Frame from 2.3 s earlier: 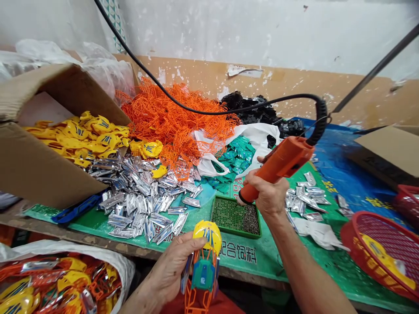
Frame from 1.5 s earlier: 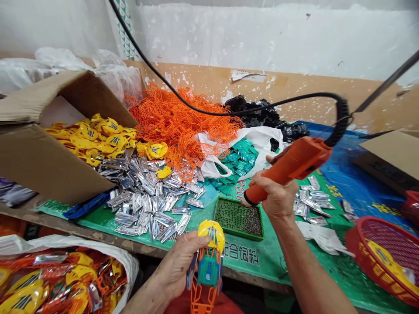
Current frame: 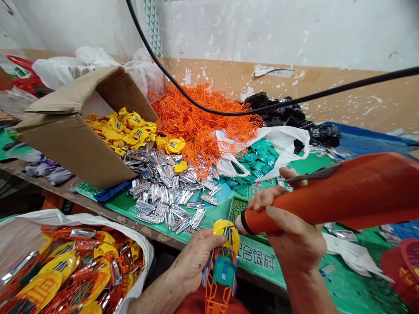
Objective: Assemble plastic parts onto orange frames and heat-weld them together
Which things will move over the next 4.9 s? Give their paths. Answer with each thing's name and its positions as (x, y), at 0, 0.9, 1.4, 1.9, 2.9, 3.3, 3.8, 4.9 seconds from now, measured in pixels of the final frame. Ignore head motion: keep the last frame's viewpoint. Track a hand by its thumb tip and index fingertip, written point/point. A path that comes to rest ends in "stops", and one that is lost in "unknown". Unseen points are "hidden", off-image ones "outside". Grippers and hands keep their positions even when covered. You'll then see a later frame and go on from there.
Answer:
orange electric screwdriver: (331, 196) (336, 211) (336, 178) (316, 178) (314, 180) (335, 179) (356, 214) (342, 223)
left hand: (232, 236)/(234, 241) (230, 241)/(229, 247) (227, 240)/(229, 245) (228, 237)/(229, 242) (230, 239)/(230, 243) (228, 234)/(228, 239) stops
right hand: (269, 206)/(285, 176) (255, 216)/(264, 188) (286, 182)/(298, 178) (276, 181)/(284, 183) (274, 182)/(282, 181) (287, 182)/(300, 174) (286, 221)/(306, 191) (265, 229)/(282, 195)

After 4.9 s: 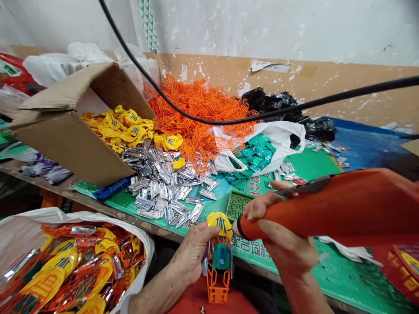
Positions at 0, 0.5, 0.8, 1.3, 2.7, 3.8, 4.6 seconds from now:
orange electric screwdriver: (331, 208) (339, 210) (344, 170) (318, 172) (331, 170) (328, 195) (330, 208)
assembled yellow and orange toy car body: (219, 256) (221, 259) (220, 261) (220, 262) (222, 262) (222, 263) (221, 266)
left hand: (225, 228)/(224, 230) (225, 228)/(226, 232) (228, 231)/(229, 236) (229, 233)/(231, 238) (225, 230)/(228, 235) (225, 232)/(225, 231) (227, 235)/(227, 238)
right hand: (260, 217)/(276, 185) (271, 219)/(288, 184) (290, 177)/(306, 161) (280, 175)/(286, 176) (286, 175)/(296, 171) (274, 210)/(289, 179) (255, 221)/(271, 186)

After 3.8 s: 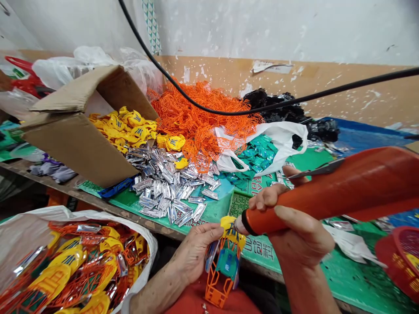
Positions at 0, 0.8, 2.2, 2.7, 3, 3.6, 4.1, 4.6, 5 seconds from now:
orange electric screwdriver: (331, 194) (332, 207) hidden hidden hidden (300, 167) stops
assembled yellow and orange toy car body: (225, 261) (224, 264) (169, 251) outside (102, 302) hidden hidden hidden hidden
orange plastic lattice frame: hidden hidden hidden hidden hidden hidden (204, 156) (203, 217) (204, 228)
left hand: (227, 231)/(227, 230) (229, 234)/(230, 237) (155, 239)/(185, 244) outside (77, 313)/(86, 313) (88, 295)/(108, 275) (159, 241)/(165, 242) (185, 199)/(197, 197) (200, 216)/(205, 211)
right hand: (277, 208)/(291, 178) (258, 219)/(273, 185) (172, 226)/(176, 218) (120, 265)/(113, 271) (124, 266)/(121, 268) (133, 236)/(133, 236) (201, 163)/(203, 161) (213, 184)/(214, 191) (233, 181)/(236, 179)

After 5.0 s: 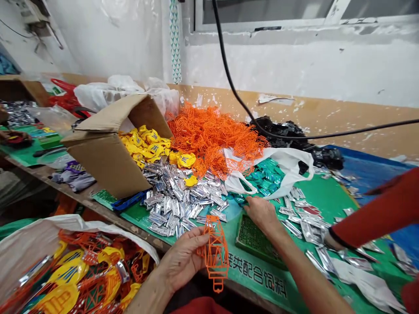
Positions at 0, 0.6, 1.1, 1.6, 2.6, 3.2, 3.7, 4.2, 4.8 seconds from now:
orange plastic lattice frame: (215, 252) (212, 246) (203, 223) (218, 248) (210, 249) (215, 246) (209, 245) (210, 244) (216, 246)
teal plastic roof piece: hidden (246, 201) (222, 230) (221, 234) (218, 243) (223, 238) (216, 244) (232, 247) (223, 245)
left hand: (212, 238)/(217, 233) (211, 237)/(211, 231) (210, 236)/(215, 224) unknown
right hand: (242, 203)/(245, 201) (248, 199)/(250, 201) (229, 225)/(225, 225) (220, 222)/(212, 222) (215, 255)/(218, 226) (226, 238)/(227, 231) (219, 248)/(217, 239) (230, 253)/(232, 236) (221, 252)/(224, 229)

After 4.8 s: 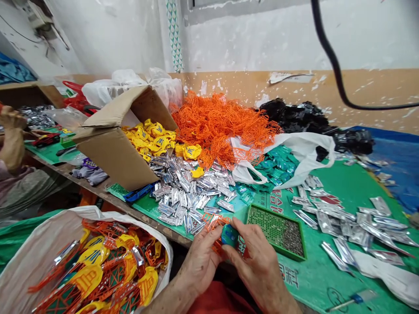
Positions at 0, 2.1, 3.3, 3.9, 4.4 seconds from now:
orange electric screwdriver: hidden outside (343, 186) (343, 187) (354, 187)
orange plastic lattice frame: (223, 236) (238, 254) (246, 257) stops
teal plastic roof piece: (229, 235) (239, 249) (247, 254) (247, 254) (245, 251)
left hand: (225, 226)/(229, 221) (244, 252)/(242, 238) (254, 259)/(254, 247) (254, 257)/(253, 245) (249, 254)/(248, 242)
right hand: (228, 242)/(231, 220) outside (300, 187)/(313, 182) (300, 189)/(312, 182) (307, 188)/(317, 185)

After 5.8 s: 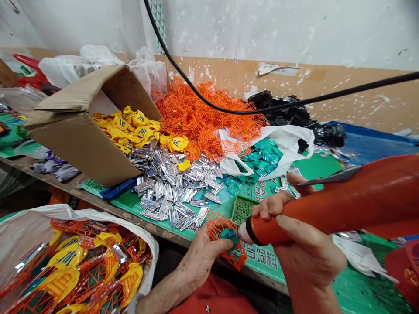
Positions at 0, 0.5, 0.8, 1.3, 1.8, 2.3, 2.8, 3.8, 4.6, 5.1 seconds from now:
orange electric screwdriver: (340, 204) (341, 206) (344, 206) (348, 205) (353, 205) (355, 204) (356, 208) (350, 217) (337, 216) (334, 221)
teal plastic roof piece: (229, 238) (230, 240) (231, 241) stops
left hand: (236, 244)/(236, 225) (240, 248)/(244, 231) (238, 249)/(240, 234) (241, 252)/(242, 243) (239, 249)/(242, 241) (230, 248)/(239, 238) (238, 250)/(241, 236) (232, 251)/(238, 244) (237, 248)/(241, 237) (242, 248)/(241, 242)
right hand: (279, 213)/(293, 184) (287, 219)/(301, 187) (288, 216)/(300, 182) (293, 216)/(305, 186) (296, 217)/(308, 185) (293, 215)/(305, 181) (291, 214)/(304, 180) (292, 220)/(309, 190) (288, 222)/(303, 193) (279, 222)/(297, 185)

